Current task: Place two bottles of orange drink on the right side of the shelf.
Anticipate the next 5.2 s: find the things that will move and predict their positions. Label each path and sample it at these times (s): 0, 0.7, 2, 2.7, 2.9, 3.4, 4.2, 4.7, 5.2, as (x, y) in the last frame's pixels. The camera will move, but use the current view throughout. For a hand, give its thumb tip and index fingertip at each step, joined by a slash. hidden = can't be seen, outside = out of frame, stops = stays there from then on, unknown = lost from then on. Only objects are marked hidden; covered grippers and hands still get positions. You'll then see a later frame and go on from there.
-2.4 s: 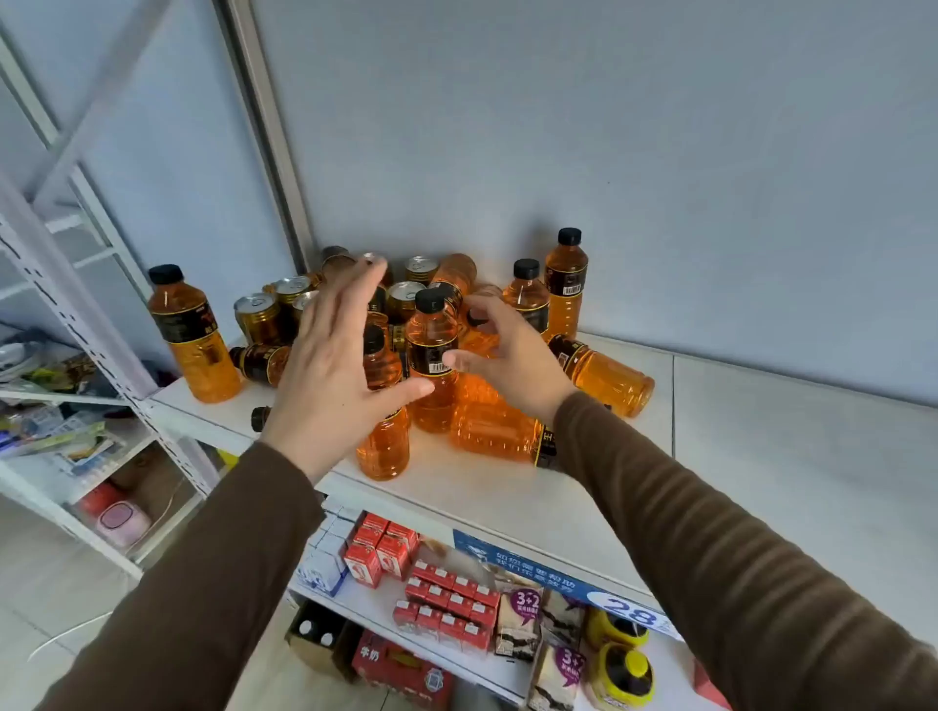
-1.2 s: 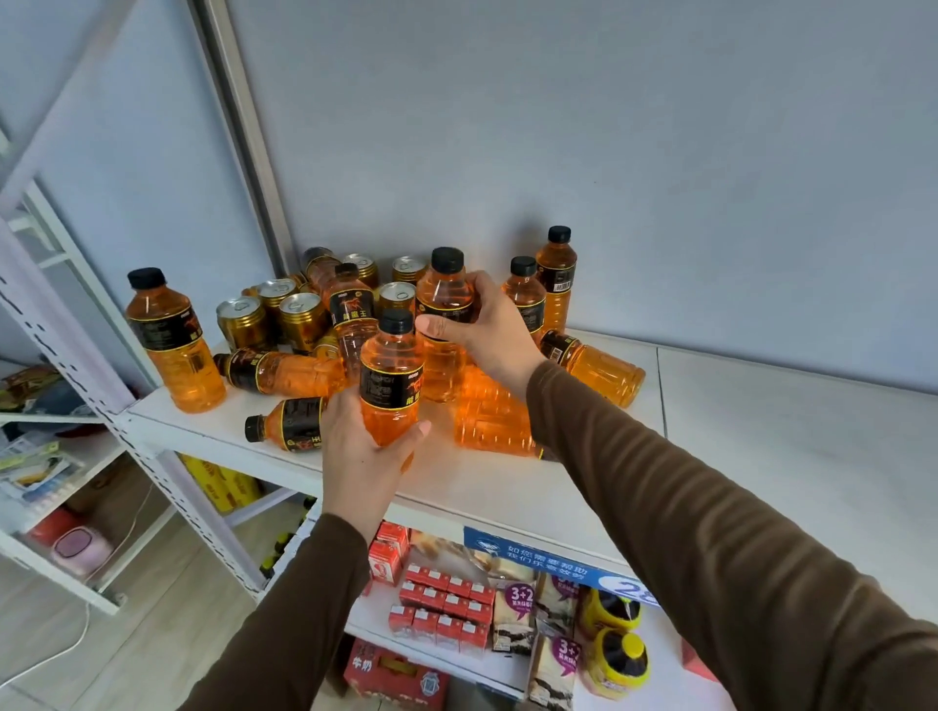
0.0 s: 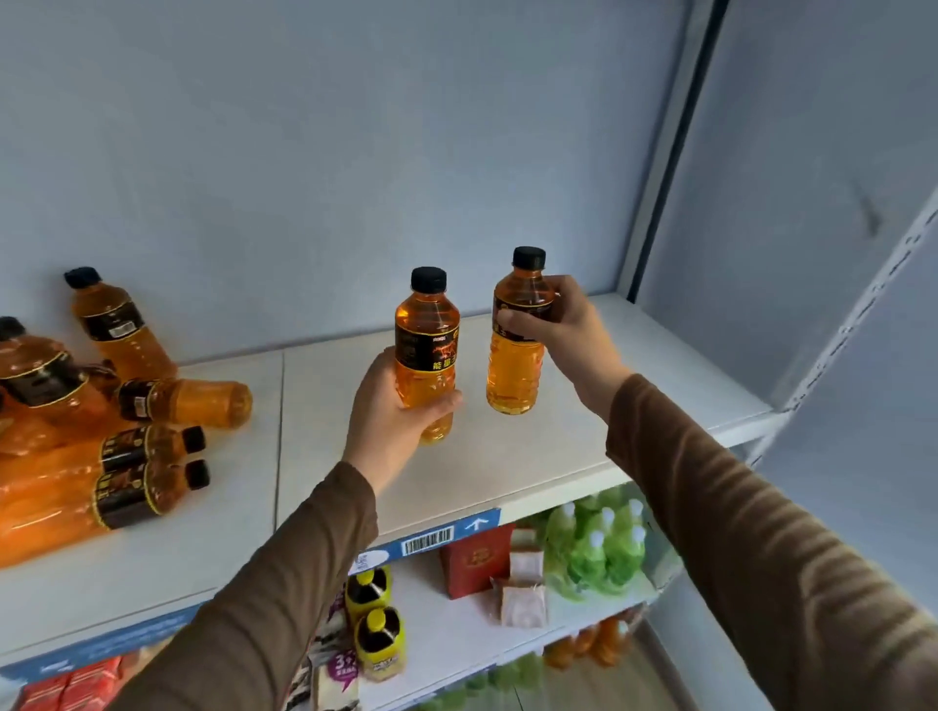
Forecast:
orange drink bottle with black cap: (427, 356) (574, 301) (591, 267) stops
orange drink bottle with black cap: (519, 331) (650, 288) (629, 259) stops
left hand: (462, 391)/(429, 350) (600, 327)/(581, 301) (614, 287)/(595, 263) (611, 289)/(587, 263) (611, 289)/(586, 262) (609, 293)/(579, 265) (522, 334)/(501, 293) (415, 390)/(384, 337) (210, 459)/(174, 389)
right hand: (500, 313)/(526, 285) (638, 280)/(648, 259) (628, 257)/(619, 231) (620, 253)/(624, 234) (619, 253)/(624, 233) (622, 259)/(642, 228) (592, 290)/(606, 254) (466, 361)/(469, 307) (265, 417)/(283, 354)

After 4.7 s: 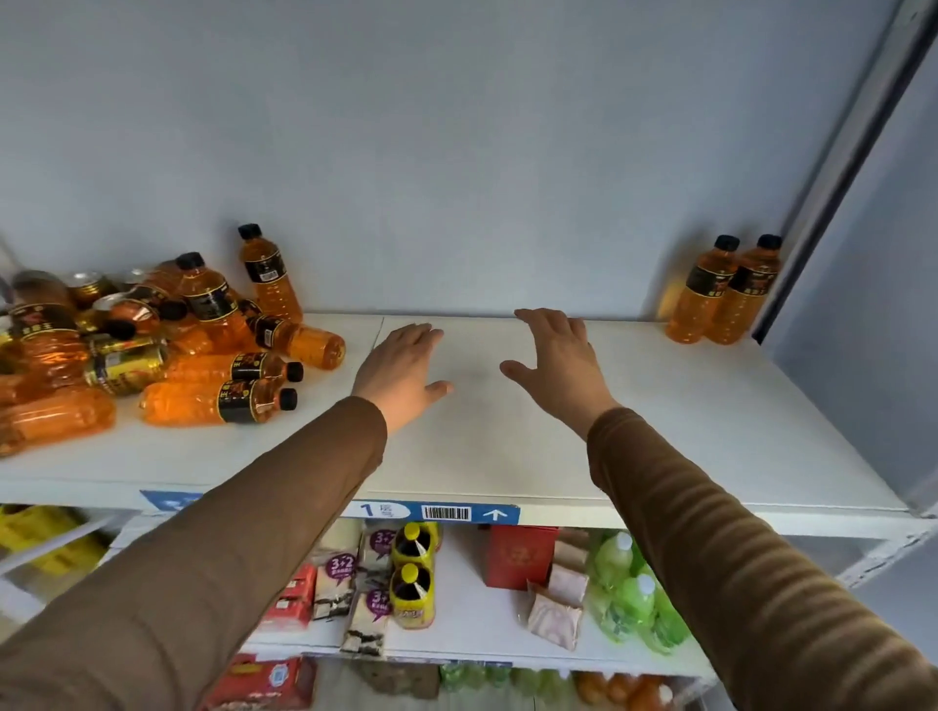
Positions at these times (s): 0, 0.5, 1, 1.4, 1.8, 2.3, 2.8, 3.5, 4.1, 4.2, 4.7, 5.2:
orange drink bottle with black cap: (232, 368) (232, 368) (232, 368) (232, 368) (235, 373) (229, 390) (196, 358) (158, 358) (149, 361) (148, 362) (206, 381) (387, 410)
orange drink bottle with black cap: (214, 402) (214, 402) (214, 402) (214, 402) (223, 411) (218, 416) (198, 360) (166, 359) (178, 363) (179, 367) (249, 389) (453, 423)
left hand: (453, 378)/(438, 324) (274, 393)/(263, 332) (205, 377)/(202, 331) (205, 365)/(221, 341) (214, 368)/(230, 354) (218, 399)/(235, 385) (200, 369)/(204, 349) (167, 387)/(172, 339) (164, 393)/(171, 351) (164, 393)/(172, 353) (222, 420)/(237, 375) (401, 453)/(405, 409)
right hand: (505, 362)/(522, 310) (317, 370)/(345, 321) (249, 383)/(281, 349) (257, 381)/(297, 376) (267, 380)/(285, 397) (271, 369)/(285, 365) (217, 303)/(223, 285) (146, 329)/(198, 314) (160, 349)/(211, 326) (162, 349)/(217, 328) (241, 373)/(295, 347) (441, 404)/(490, 372)

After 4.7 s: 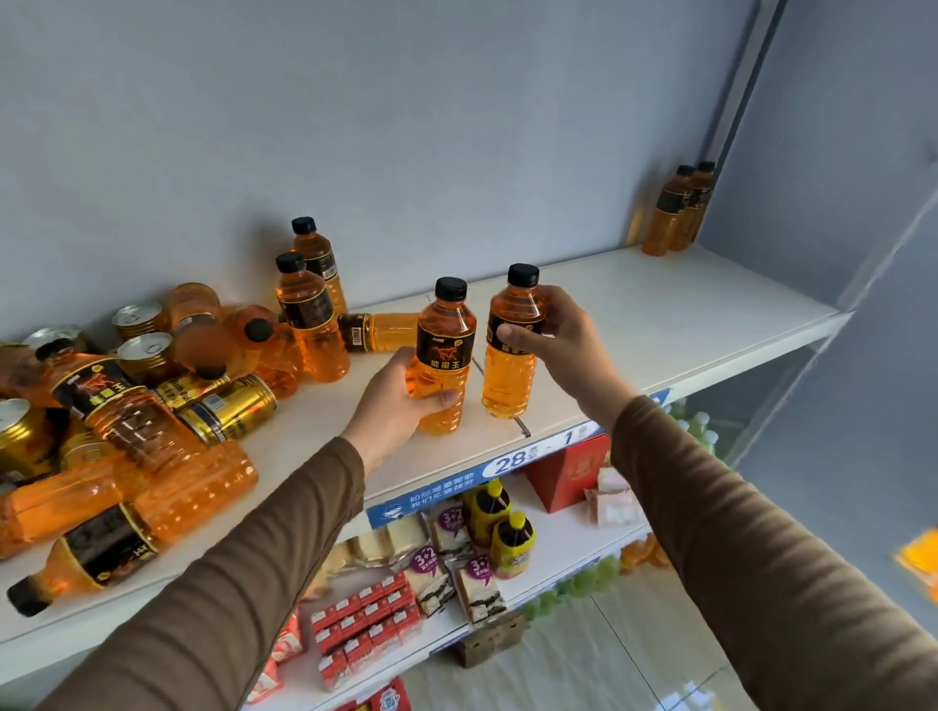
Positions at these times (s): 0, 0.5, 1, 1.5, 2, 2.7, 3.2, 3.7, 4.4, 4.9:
orange drink bottle with black cap: (443, 356) (618, 325) (681, 280) (739, 253) (725, 226) (713, 220) stops
orange drink bottle with black cap: (513, 342) (687, 312) (736, 272) (791, 242) (764, 216) (730, 215) (730, 215) (728, 214) (731, 201) (731, 201)
left hand: (462, 390)/(439, 350) (635, 357)/(602, 330) (693, 306)/(667, 285) (747, 274)/(721, 255) (734, 245)/(703, 230) (718, 238)/(690, 224) (714, 239)/(685, 225) (715, 241)/(689, 225) (678, 260)/(655, 240) (610, 308)/(581, 279)
right hand: (500, 329)/(520, 299) (680, 300)/(686, 272) (732, 258)/(736, 236) (787, 231)/(786, 208) (760, 206)/(761, 183) (727, 204)/(729, 182) (727, 205)/(729, 182) (725, 205)/(728, 181) (754, 188)/(751, 172) (658, 261)/(646, 243)

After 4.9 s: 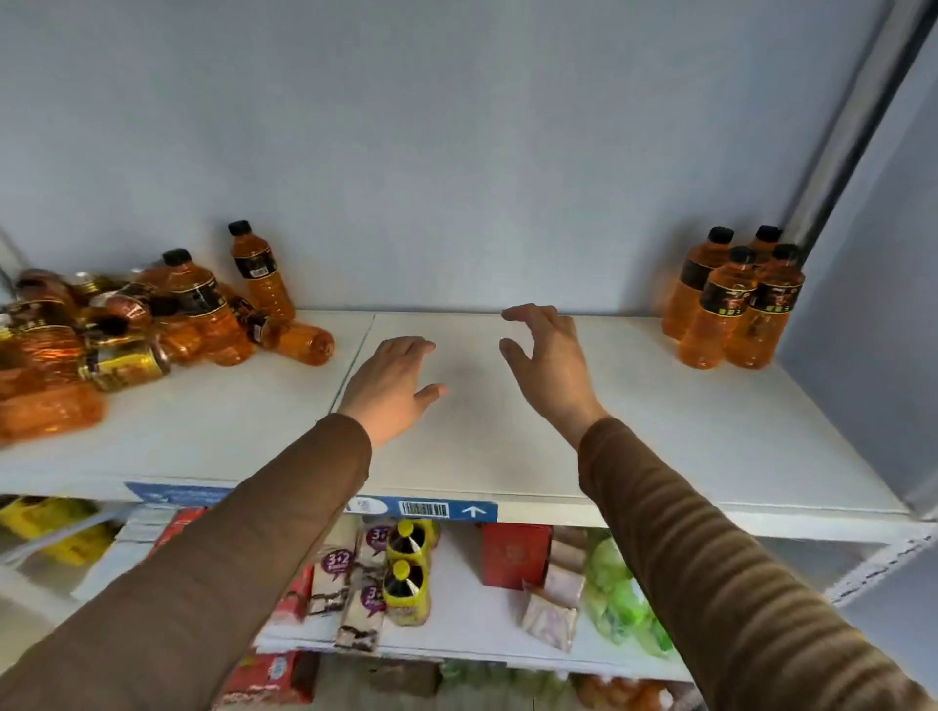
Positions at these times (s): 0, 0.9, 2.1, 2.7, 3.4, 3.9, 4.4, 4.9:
orange drink bottle with black cap: (51, 340) (51, 340) (51, 340) (45, 339) (12, 313) (4, 284) (80, 325) (297, 349)
orange drink bottle with black cap: (207, 308) (207, 308) (197, 309) (183, 314) (168, 315) (140, 295) (173, 309) (373, 334)
left hand: (442, 380)/(432, 338) (169, 390)/(161, 347) (39, 350)/(1, 329) (71, 355)/(30, 333) (46, 339)/(23, 299) (41, 314)/(29, 273) (123, 354)/(124, 309) (332, 382)/(327, 332)
right hand: (509, 341)/(507, 315) (194, 349)/(216, 320) (156, 293)/(214, 272) (151, 303)/(194, 275) (138, 305)/(186, 276) (114, 279)/(157, 255) (154, 289)/(196, 263) (356, 318)/(397, 287)

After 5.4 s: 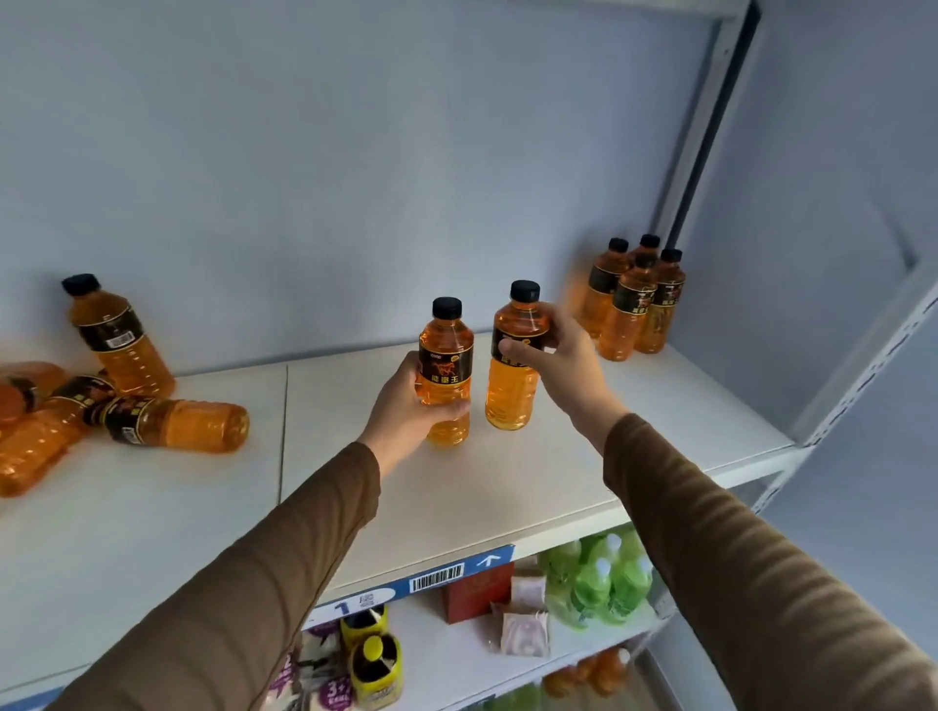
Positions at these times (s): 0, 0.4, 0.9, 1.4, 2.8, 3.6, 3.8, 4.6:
orange drink bottle with black cap: (446, 371) (559, 344) (647, 335) (649, 329) (642, 353) (642, 353) hidden hidden
orange drink bottle with black cap: (517, 355) (629, 336) (718, 313) (705, 313) (759, 306) hidden hidden hidden
left hand: (474, 401)/(445, 356) (591, 370)/(560, 331) (685, 349)/(648, 319) (689, 342)/(651, 314) (602, 372)/(572, 340) (204, 513)/(171, 469) (82, 574)/(39, 526) outside
right hand: (500, 344)/(522, 311) (614, 327)/(631, 295) (698, 304)/(708, 281) (684, 304)/(694, 280) (689, 302)/(688, 267) (284, 421)/(283, 378) (160, 473)/(164, 419) outside

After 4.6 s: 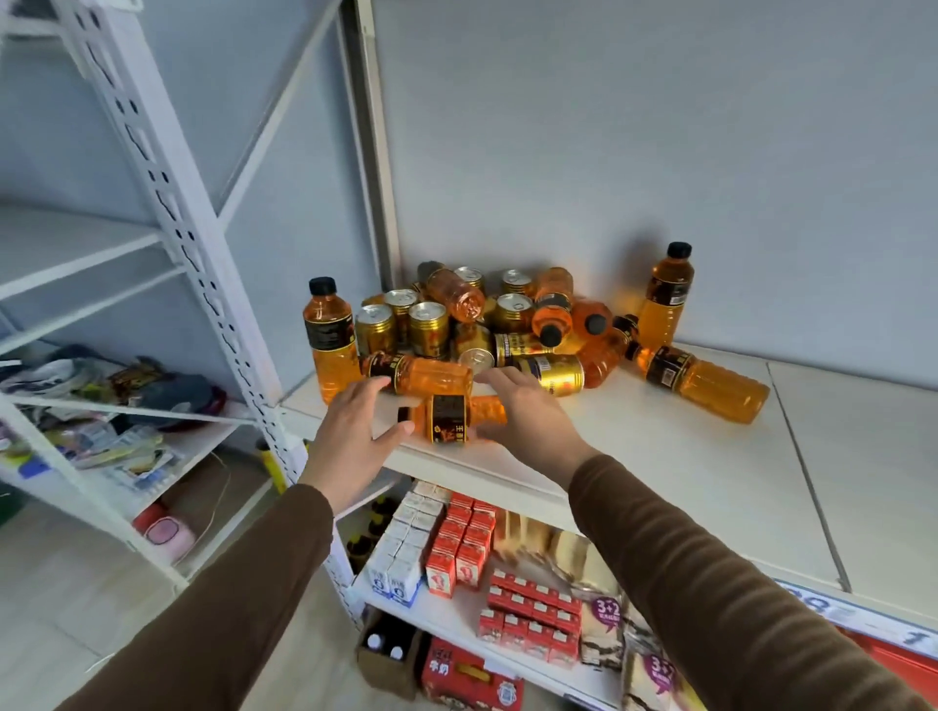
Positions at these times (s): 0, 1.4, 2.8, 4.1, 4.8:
orange drink bottle with black cap: (333, 340) (331, 338) (436, 350) outside outside
orange drink bottle with black cap: (462, 418) (468, 423) (546, 407) outside outside
left hand: (408, 421)/(389, 381) (349, 322)/(323, 308) (448, 338)/(441, 306) outside outside
right hand: (472, 430)/(476, 377) (443, 441)/(458, 388) (510, 407)/(550, 374) outside outside

